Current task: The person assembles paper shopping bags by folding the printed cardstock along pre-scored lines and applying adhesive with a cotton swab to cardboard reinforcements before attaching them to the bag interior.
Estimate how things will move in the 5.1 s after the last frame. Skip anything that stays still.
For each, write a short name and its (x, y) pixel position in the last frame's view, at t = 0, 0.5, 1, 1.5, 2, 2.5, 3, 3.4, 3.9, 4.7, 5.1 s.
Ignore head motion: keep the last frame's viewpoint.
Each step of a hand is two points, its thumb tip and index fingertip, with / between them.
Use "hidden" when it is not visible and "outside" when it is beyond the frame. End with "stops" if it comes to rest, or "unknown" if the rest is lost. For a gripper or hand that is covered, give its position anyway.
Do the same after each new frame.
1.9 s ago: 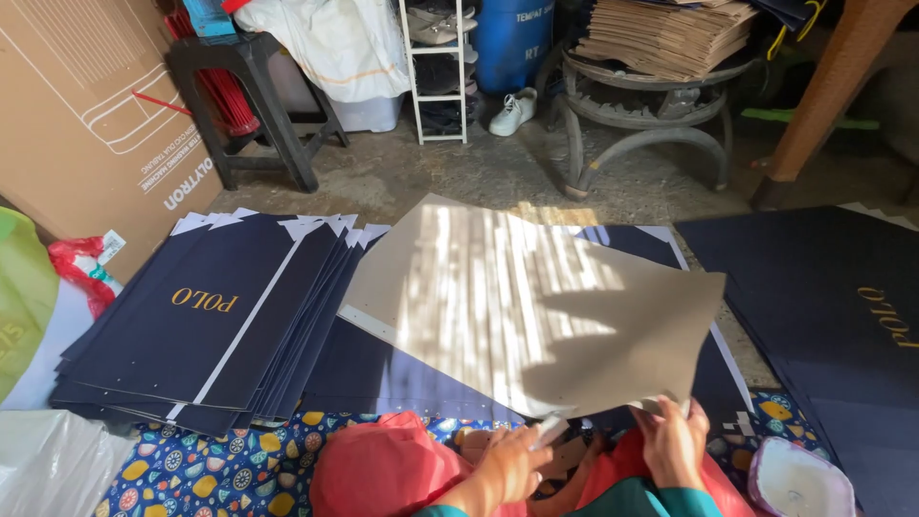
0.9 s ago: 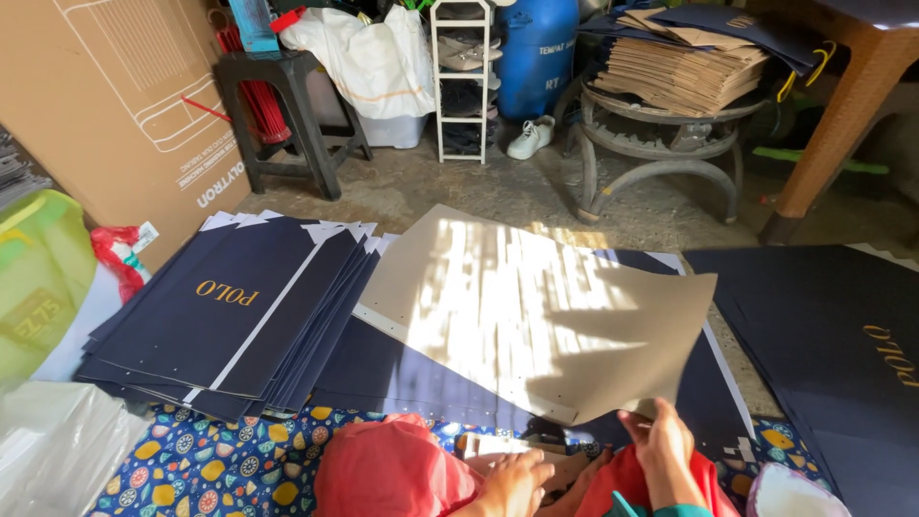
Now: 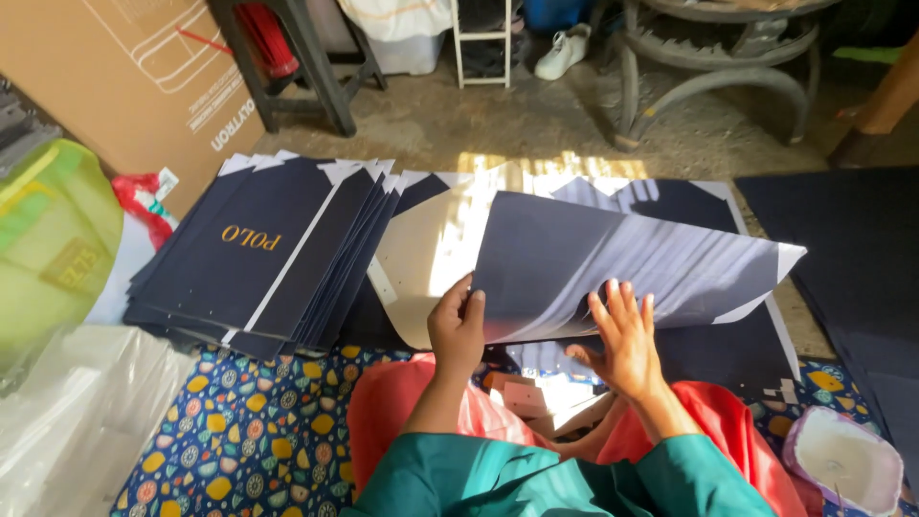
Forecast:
navy POLO bag sheet with beige inside: (567, 266) (553, 271) (504, 300) (505, 303) (564, 297) (543, 269) (546, 253) (552, 268) (541, 269) stops
left hand: (477, 293)/(469, 277) (444, 304)/(437, 285) (418, 323)/(390, 294) (474, 350)/(476, 338) (499, 348)/(501, 354) (478, 327)/(474, 330) (493, 300)/(494, 300) (486, 324)/(495, 308) (495, 366)/(510, 333) (514, 345)/(506, 315) (517, 341)/(507, 318)
right hand: (567, 352)/(592, 296) (571, 353)/(588, 279) (539, 360)/(541, 323) (588, 370)/(582, 333) (688, 381)/(685, 367) (618, 336)/(618, 326) (625, 331)/(616, 306) (610, 342)/(602, 316) (600, 356)/(582, 331) (576, 346)/(569, 319) (557, 355)/(555, 323)

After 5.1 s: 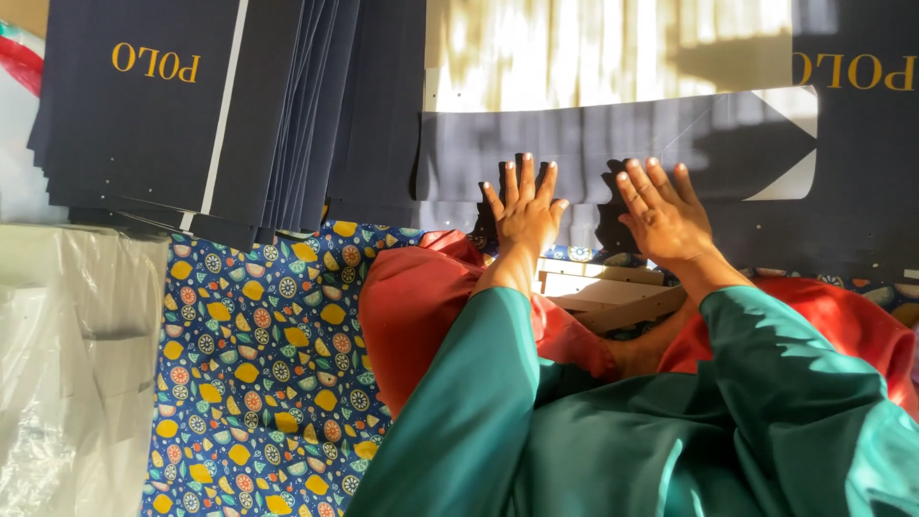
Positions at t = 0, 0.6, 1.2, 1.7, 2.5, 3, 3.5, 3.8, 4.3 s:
left hand: (564, 200)/(550, 166) (563, 197)/(549, 165) (562, 197)/(548, 166) (557, 195)/(545, 164) (535, 191)/(510, 153) (533, 198)/(484, 149) (525, 202)/(485, 151) stops
right hand: (618, 219)/(621, 175) (602, 227)/(610, 180) (589, 194)/(610, 158) (580, 198)/(601, 160) (555, 196)/(570, 160) (557, 201)/(572, 165) (549, 202)/(572, 162) (563, 198)/(589, 161) (691, 195)/(733, 154)

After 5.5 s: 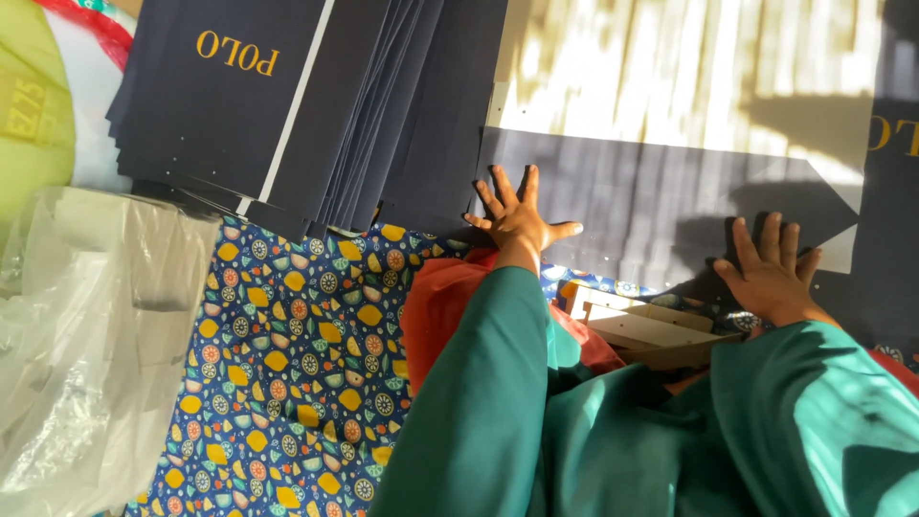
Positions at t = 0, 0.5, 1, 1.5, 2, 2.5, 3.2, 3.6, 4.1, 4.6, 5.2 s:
navy POLO bag sheet with beige inside: (682, 115) (681, 84) (684, 80) (714, 107) (744, 140) (831, 90) (859, 81) (785, 154) (701, 153) (722, 148) (741, 118)
left hand: (579, 227)/(530, 166) (576, 214)/(529, 166) (552, 244)/(546, 197) (627, 271)/(618, 268) (659, 274)/(660, 249) (549, 163)/(526, 145) (568, 166)/(564, 156) (578, 286)/(559, 290) (737, 341)/(715, 341) (904, 250)/(905, 229) (616, 216)/(650, 172)
right hand: (715, 257)/(739, 218) (710, 259)/(734, 219) (723, 250)/(751, 217) (699, 276)/(750, 272) (877, 291)/outside (798, 258)/(810, 235) (765, 271)/(771, 240) (724, 293)/(698, 260) (770, 284)/(794, 263) (882, 255)/(882, 267) (872, 242)/(874, 257)

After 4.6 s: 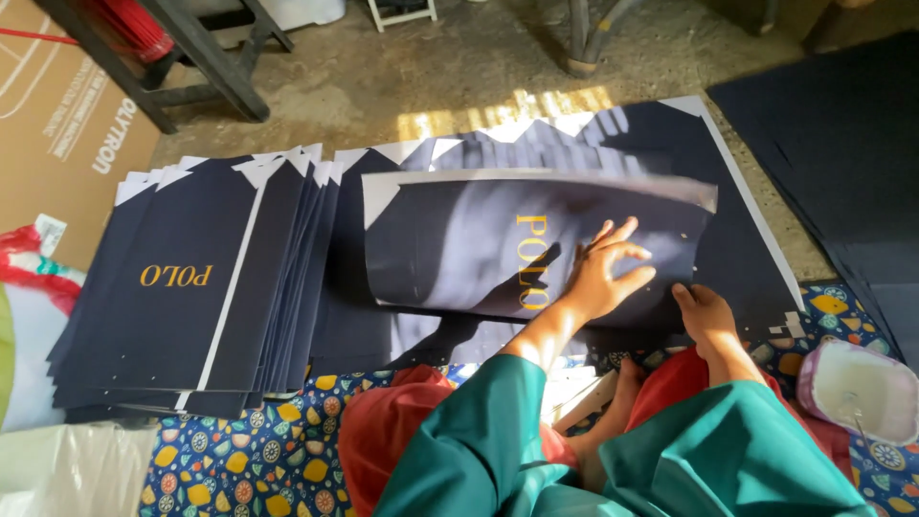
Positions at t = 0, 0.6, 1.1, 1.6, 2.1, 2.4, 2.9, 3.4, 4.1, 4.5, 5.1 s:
navy POLO bag sheet with beige inside: (538, 247) (548, 226) (539, 220) (558, 225) (561, 225) (560, 228) (560, 236) (558, 237) (565, 239) stops
left hand: (647, 274)/(642, 262) (497, 313)/(505, 276) (492, 302)/(501, 279) (515, 313)/(536, 292) (522, 324)/(533, 295) (523, 324)/(532, 296) (534, 330)/(532, 301) (536, 337)/(530, 303) (479, 309)/(470, 288) (501, 317)/(470, 285) (501, 323)/(470, 288)
right hand: (673, 284)/(688, 293) (669, 278)/(683, 288) (624, 311)/(636, 266) (641, 320)/(638, 276) (615, 320)/(608, 283) (592, 322)/(585, 287) (587, 333)/(582, 295) (581, 342)/(583, 302) (559, 320)/(565, 295) (542, 315)/(557, 286) (576, 314)/(596, 280)

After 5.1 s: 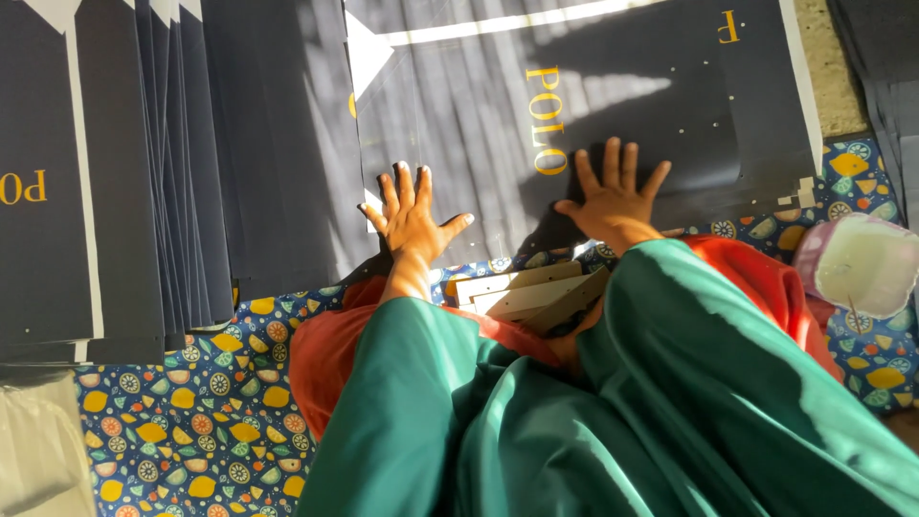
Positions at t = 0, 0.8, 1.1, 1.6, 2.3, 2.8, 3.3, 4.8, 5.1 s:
navy POLO bag sheet with beige inside: (546, 101) (543, 105) (540, 103) (542, 99) (541, 87) (548, 89) (514, 98) (508, 114) (504, 106)
left hand: (467, 216)/(424, 173) (470, 218)/(421, 170) (473, 218)/(423, 168) (453, 206)/(424, 170) (461, 204)/(423, 166) (418, 174)/(378, 148) (392, 178)/(355, 163) (487, 251)/(433, 221) (439, 236)/(427, 208)
right hand: (558, 199)/(583, 151) (716, 195)/(773, 154) (727, 175)/(752, 135) (479, 250)/(481, 200) (560, 193)/(593, 157) (562, 200)/(592, 163) (578, 190)/(594, 154) (669, 154)/(677, 144) (655, 156)/(673, 143)

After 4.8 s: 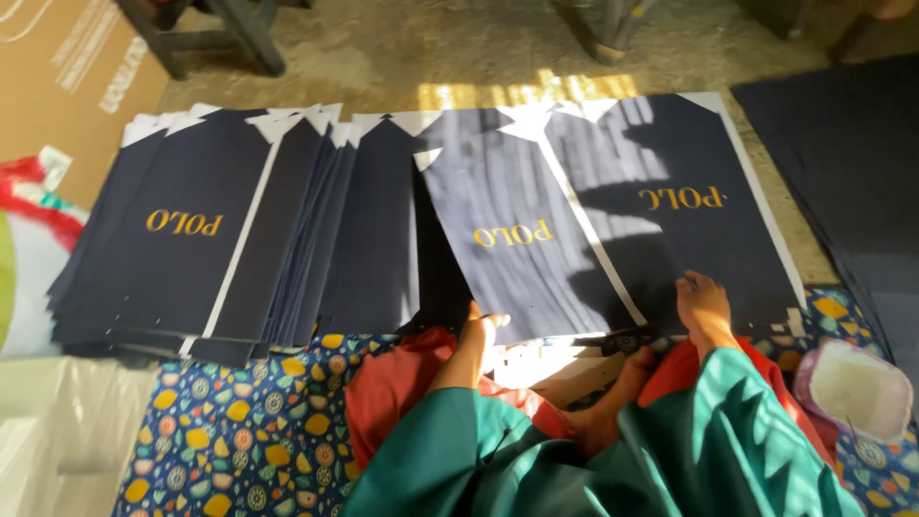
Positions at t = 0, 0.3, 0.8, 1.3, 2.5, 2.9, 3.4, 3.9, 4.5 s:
navy POLO bag sheet with beige inside: (553, 230) (550, 222) (490, 209) (284, 204) (210, 224) stops
flat navy POLO bag sheet: (675, 215) (675, 215) (675, 215) (675, 215) (675, 215) (675, 215) (675, 215) (556, 219) (569, 221)
left hand: (524, 319)/(484, 293) (490, 294)/(484, 276) (408, 269)/(409, 230) (353, 309)/(364, 287) (362, 269)/(368, 263) (521, 297)/(513, 267) (525, 326)/(519, 291) (527, 307)/(520, 307) (592, 308)/(600, 282)
right hand: (678, 278)/(686, 274) (667, 279)/(683, 274) (623, 306)/(603, 282) (379, 255)/(382, 240) (616, 331)/(623, 318) (575, 347)/(580, 322) (577, 331)/(595, 312) (593, 318)/(597, 333) (640, 301)/(638, 295)

